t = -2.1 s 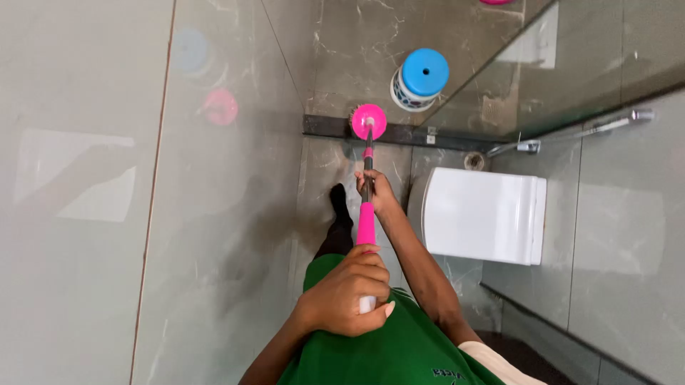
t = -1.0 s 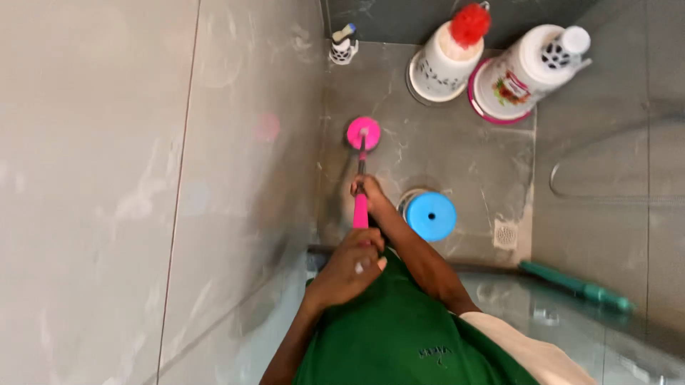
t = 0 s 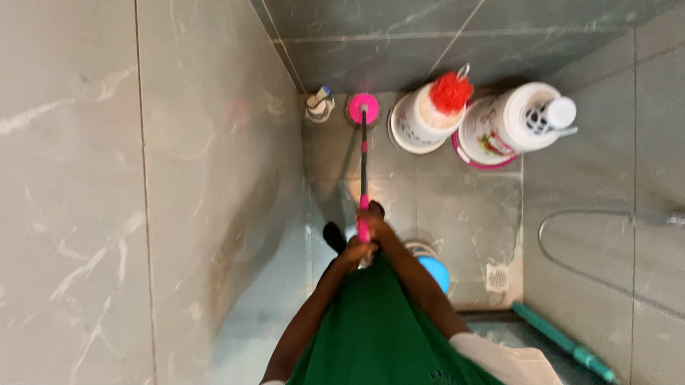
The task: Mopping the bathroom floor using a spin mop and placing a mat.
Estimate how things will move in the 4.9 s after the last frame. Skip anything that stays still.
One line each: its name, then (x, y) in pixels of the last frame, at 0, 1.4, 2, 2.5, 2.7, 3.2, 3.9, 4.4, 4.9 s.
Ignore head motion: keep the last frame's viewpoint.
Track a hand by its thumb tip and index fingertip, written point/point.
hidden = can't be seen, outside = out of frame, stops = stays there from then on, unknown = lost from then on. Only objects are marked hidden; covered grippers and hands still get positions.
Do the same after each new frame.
pink spin mop: (364, 169) (331, 227) (348, 202) (371, 201) (387, 212) (337, 252) (470, 259) (450, 254) (492, 248)
left hand: (377, 243)/(373, 244) (367, 300)/(362, 300) (392, 266)/(388, 266) (415, 263)/(413, 262) (409, 282)/(405, 280) (372, 320)/(370, 322) (459, 332)/(456, 331) (441, 339)/(438, 338) (464, 314)/(461, 312)
right hand: (356, 211)/(359, 211) (337, 266)/(338, 254) (358, 236)/(360, 216) (381, 231)/(381, 215) (383, 239)/(388, 228) (342, 288)/(344, 263) (446, 280)/(447, 273) (425, 283)/(438, 268) (459, 264)/(467, 258)

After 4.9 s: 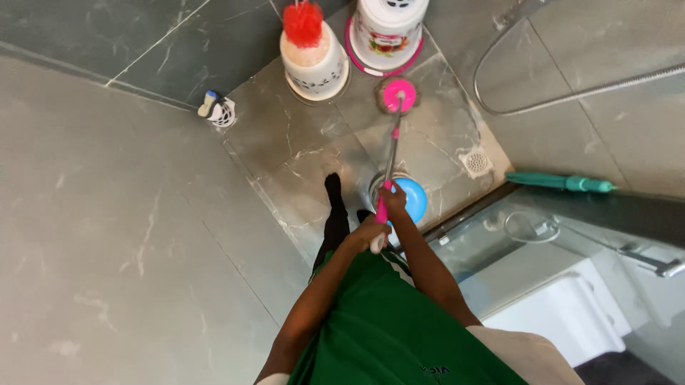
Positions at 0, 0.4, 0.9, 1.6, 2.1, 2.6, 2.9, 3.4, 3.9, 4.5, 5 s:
pink spin mop: (392, 156) (411, 126) (429, 142) (417, 137) (471, 177) (480, 180) (474, 190) (441, 196) (442, 188) (472, 166) (387, 115)
left hand: (390, 229)/(388, 229) (404, 198)/(401, 197) (386, 198)/(386, 196) (372, 200)/(371, 196) (423, 235)/(422, 232) (428, 218)/(428, 215) (417, 225)/(417, 220) (374, 221)/(375, 216) (373, 214)/(375, 204) (412, 204)/(410, 195) (351, 183)/(351, 178)
right hand: (379, 188)/(389, 178) (394, 164)/(408, 155) (399, 165)/(412, 167) (376, 164)/(395, 157) (429, 199)/(441, 195) (442, 187)/(452, 189) (431, 197)/(439, 199) (392, 194)/(402, 198) (392, 186)/(410, 191) (423, 175)/(439, 176) (346, 156)/(370, 146)

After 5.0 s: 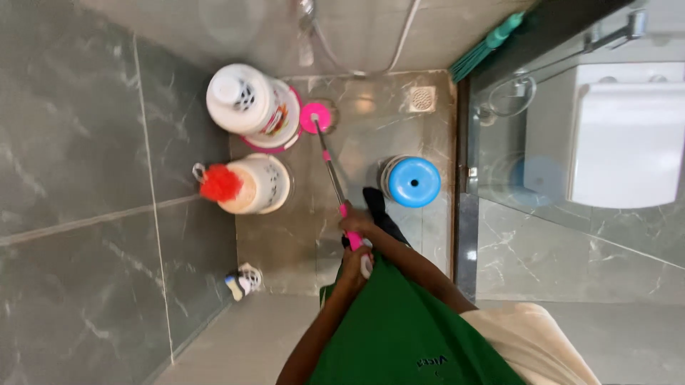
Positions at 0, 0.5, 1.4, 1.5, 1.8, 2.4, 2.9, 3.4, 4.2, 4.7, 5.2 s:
pink spin mop: (333, 176) (369, 202) (325, 246) (337, 246) (380, 247) (405, 253) (375, 257) (370, 313) (422, 252) (391, 335) (398, 342)
left hand: (367, 249)/(364, 245) (387, 279)/(384, 277) (370, 304)/(371, 303) (391, 300)/(390, 301) (422, 314)/(419, 314) (423, 316)/(422, 317) (414, 318)/(414, 322) (429, 317)/(431, 319) (477, 301)/(479, 304) (460, 352)/(463, 355) (465, 326)/(468, 328)
right hand: (344, 230)/(350, 201) (366, 243)/(371, 224) (339, 282)/(339, 262) (356, 283)/(354, 260) (388, 288)/(389, 265) (397, 272)/(401, 261) (383, 273)/(384, 264) (405, 312)/(396, 311) (434, 270)/(432, 252) (426, 327)/(417, 318) (440, 345)/(425, 337)

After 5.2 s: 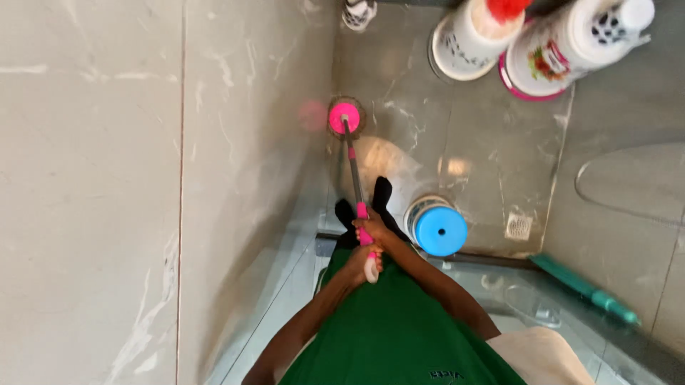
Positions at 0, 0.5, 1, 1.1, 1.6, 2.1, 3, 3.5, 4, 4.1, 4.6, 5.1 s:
pink spin mop: (355, 176) (371, 163) (396, 217) (389, 232) (370, 273) (348, 219) (347, 243) (357, 249) (348, 296) (356, 282) (393, 216) (331, 299)
left hand: (379, 243)/(376, 246) (400, 229)/(401, 233) (418, 272)/(420, 272) (408, 304)/(409, 303) (399, 352)/(395, 352) (357, 276)/(358, 279) (346, 318)/(344, 319) (344, 326)/(344, 326) outside/(325, 380) (337, 369)/(335, 365) (379, 277)/(380, 278) outside
right hand: (353, 218)/(356, 204) (376, 209)/(375, 202) (391, 239)/(393, 239) (384, 264)/(385, 262) (370, 315)/(372, 301) (347, 260)/(347, 248) (339, 269)/(344, 258) (336, 293)/(347, 270) (320, 347)/(334, 319) (331, 325)/(344, 300) (370, 255)/(378, 250) (304, 346)/(315, 326)

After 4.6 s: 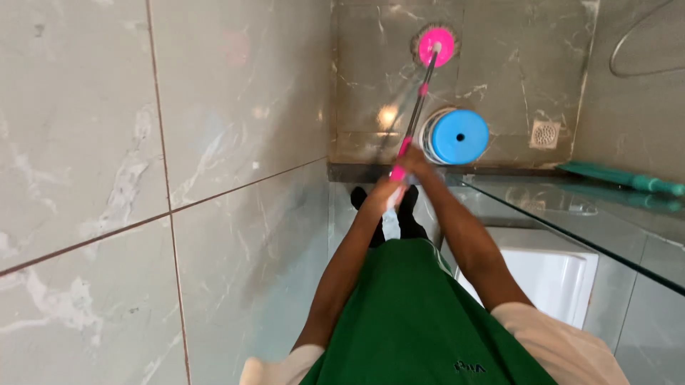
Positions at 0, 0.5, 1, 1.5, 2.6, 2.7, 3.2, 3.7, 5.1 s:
pink spin mop: (415, 113) (352, 204) (415, 151) (432, 124) (443, 139) (437, 150) (433, 126) (425, 109) (484, 137)
blue-topped plastic stool: (456, 136) (456, 136) (456, 136) (456, 136) (516, 93) (489, 85) (362, 105) stops
left hand: (404, 180)/(404, 182) (336, 298)/(329, 291) (377, 229)/(375, 213) (380, 201)/(377, 194) (404, 220)/(398, 218) (404, 220)/(398, 219) (390, 208)/(386, 208) (383, 188)/(380, 188) (426, 174)/(428, 167)
right hand: (391, 166)/(399, 162) (325, 256)/(336, 239) (383, 177)/(385, 179) (439, 165)/(441, 166) (496, 92)/(510, 103) (470, 90)/(484, 100) (351, 102)/(362, 109) (377, 118)/(377, 111) (435, 152)/(441, 153)

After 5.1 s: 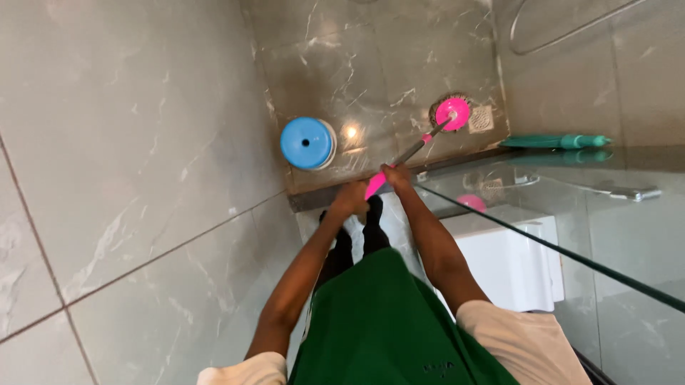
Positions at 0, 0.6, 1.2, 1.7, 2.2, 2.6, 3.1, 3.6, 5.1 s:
pink spin mop: (412, 151) (324, 186) (364, 170) (394, 182) (328, 188) (369, 147) (319, 173) (334, 169) (339, 174)
left hand: (362, 203)/(363, 196) (251, 212)/(264, 199) (396, 171)/(396, 171) (350, 217)/(347, 207) (295, 260)/(289, 253) (351, 211)/(349, 193) (278, 200)/(275, 189) (296, 185)/(296, 193) (301, 152)/(306, 171)
right hand: (376, 173)/(383, 173) (291, 179)/(293, 180) (373, 144)/(366, 141) (365, 179)/(366, 179) (309, 213)/(313, 209) (348, 188)/(351, 184) (294, 176)/(291, 180) (321, 169)/(318, 179) (306, 170)/(313, 160)

